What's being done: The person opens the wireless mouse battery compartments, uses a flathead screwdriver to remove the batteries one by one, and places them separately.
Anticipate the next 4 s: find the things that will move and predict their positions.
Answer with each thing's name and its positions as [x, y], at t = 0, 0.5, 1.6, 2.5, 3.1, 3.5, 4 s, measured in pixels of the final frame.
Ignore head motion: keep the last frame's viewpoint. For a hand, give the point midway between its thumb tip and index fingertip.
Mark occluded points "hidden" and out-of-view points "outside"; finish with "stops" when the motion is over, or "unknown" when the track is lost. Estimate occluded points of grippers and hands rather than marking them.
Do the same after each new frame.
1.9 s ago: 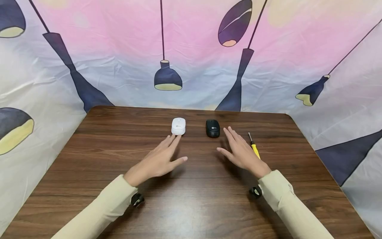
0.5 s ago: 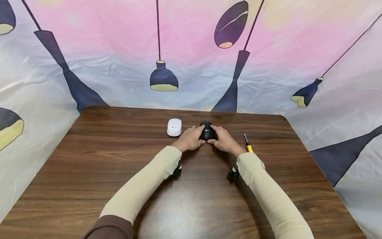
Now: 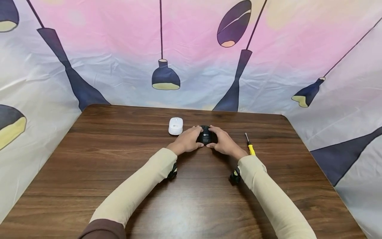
black wireless mouse: [206, 135] [203, 141] [200, 148] [201, 144] [200, 141] [198, 143] [196, 146]
left hand: [198, 137] [197, 143] [194, 148] [194, 145] [194, 140] [192, 138] [189, 137]
right hand: [203, 137] [201, 142] [198, 148] [197, 144] [197, 139] [196, 138] [193, 138]

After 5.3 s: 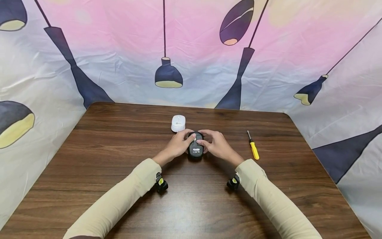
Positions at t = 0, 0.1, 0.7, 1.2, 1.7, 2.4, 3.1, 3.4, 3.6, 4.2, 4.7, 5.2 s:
black battery cover: [197, 135] [197, 135] [198, 134] [198, 134] [200, 131] [211, 129] [215, 127] stops
left hand: [191, 134] [191, 134] [193, 140] [192, 141] [191, 143] [193, 147] [194, 145] [193, 145] [193, 146] [192, 145] [190, 143] [189, 146]
right hand: [192, 137] [192, 137] [194, 137] [195, 136] [197, 132] [207, 128] [213, 126] [214, 124] [214, 124] [215, 123] [223, 120] [236, 127]

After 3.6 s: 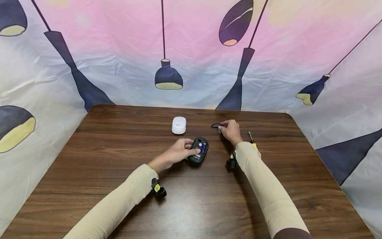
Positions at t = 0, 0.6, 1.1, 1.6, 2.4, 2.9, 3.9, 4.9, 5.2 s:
black wireless mouse: [199, 151] [197, 150] [195, 148] [193, 149] [194, 147] [193, 147] stops
yellow-handled screwdriver: [254, 144] [254, 144] [254, 144] [254, 144] [254, 146] [252, 146] [237, 132] [220, 134] [217, 134]
blue battery: [204, 149] [203, 148] [199, 147] stops
left hand: [194, 147] [192, 146] [190, 145] [189, 148] [190, 148] [190, 147] [188, 144] [186, 143] [186, 142]
right hand: [215, 125] [215, 124] [224, 121] [237, 128] [249, 153] [251, 154] [237, 134] [220, 130] [216, 131]

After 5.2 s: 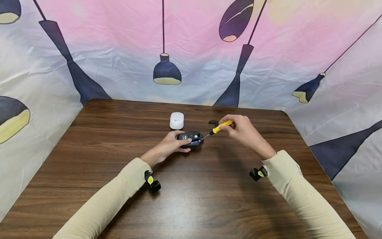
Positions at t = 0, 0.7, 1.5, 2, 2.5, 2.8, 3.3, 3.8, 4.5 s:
yellow-handled screwdriver: [217, 129] [212, 131] [219, 133] [220, 135] [221, 140] [221, 141] [221, 142] [221, 143] [228, 138]
right hand: [215, 127] [209, 129] [218, 133] [220, 135] [220, 139] [220, 141] [219, 144] [218, 145] [225, 140]

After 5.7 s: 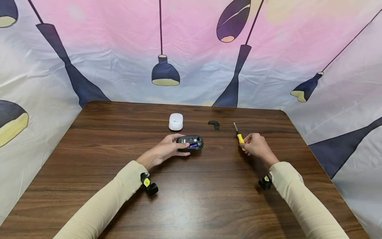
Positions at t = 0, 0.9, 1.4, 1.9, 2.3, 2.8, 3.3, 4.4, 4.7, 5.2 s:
right hand: [238, 144] [239, 144] [233, 140] [213, 139] [201, 142] stops

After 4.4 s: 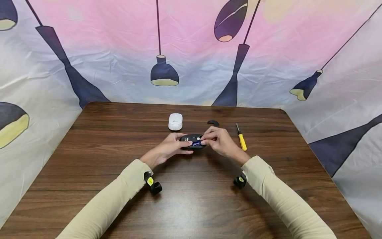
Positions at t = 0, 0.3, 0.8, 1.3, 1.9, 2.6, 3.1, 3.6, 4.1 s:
blue battery: [197, 143] [197, 143] [197, 142] [200, 142] [212, 136] [222, 134] [223, 134] stops
right hand: [196, 142] [196, 142] [198, 142] [201, 140] [212, 134] [221, 132] [224, 132] [225, 133] [227, 134]

